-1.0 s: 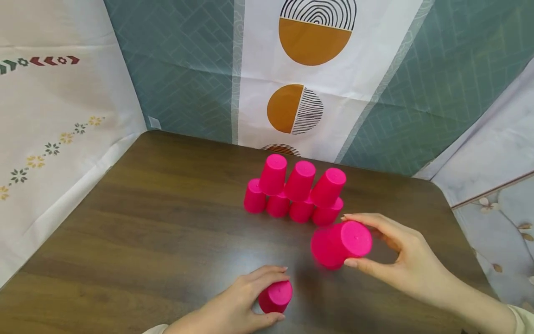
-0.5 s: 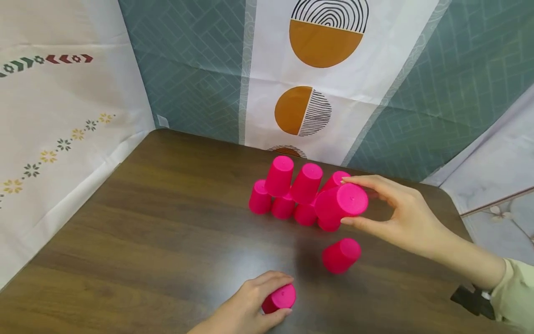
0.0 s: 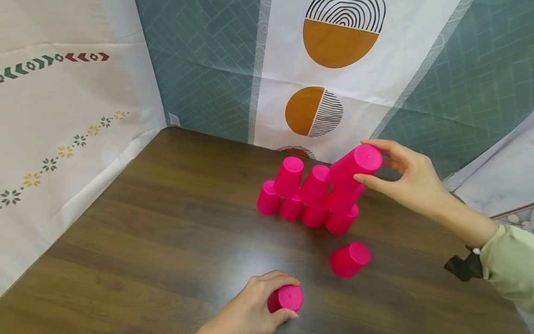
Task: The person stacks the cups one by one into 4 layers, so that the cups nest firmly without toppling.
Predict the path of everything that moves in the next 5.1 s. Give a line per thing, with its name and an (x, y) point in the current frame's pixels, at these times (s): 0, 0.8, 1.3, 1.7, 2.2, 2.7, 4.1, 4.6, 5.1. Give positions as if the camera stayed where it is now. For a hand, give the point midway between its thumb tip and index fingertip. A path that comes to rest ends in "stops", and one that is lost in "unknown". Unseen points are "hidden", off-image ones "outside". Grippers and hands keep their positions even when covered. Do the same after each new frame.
pink plastic cup: (355, 166) (344, 161) (347, 161) stops
pink plastic cup: (285, 300) (285, 299) (285, 298) (285, 299) (286, 298) (288, 298) (271, 203) (288, 163) (305, 141)
left hand: (299, 302) (296, 303) (297, 303) (296, 303) (296, 303) (296, 305) (273, 201) (289, 153) (302, 131)
right hand: (359, 163) (347, 149) (350, 149) (353, 149) (366, 157) (380, 180) (353, 247) (350, 255) (352, 256)

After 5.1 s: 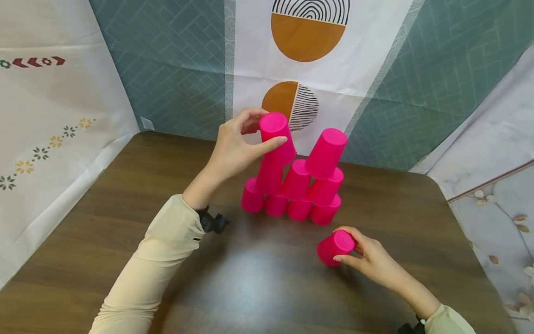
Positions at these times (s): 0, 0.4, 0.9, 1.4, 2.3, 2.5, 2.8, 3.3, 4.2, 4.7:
pink plastic cup: (277, 138) (287, 137) (291, 144) stops
pink plastic cup: (335, 248) (336, 248) (336, 247) (336, 247) (356, 224) (365, 211) (377, 193) (380, 140) (320, 103) (319, 106)
left hand: (274, 128) (289, 124) (295, 132) (294, 135) (284, 140) (288, 137) (291, 139) stops
right hand: (334, 247) (334, 247) (335, 247) (334, 247) (355, 221) (365, 207) (379, 188) (382, 132) (320, 89) (319, 94)

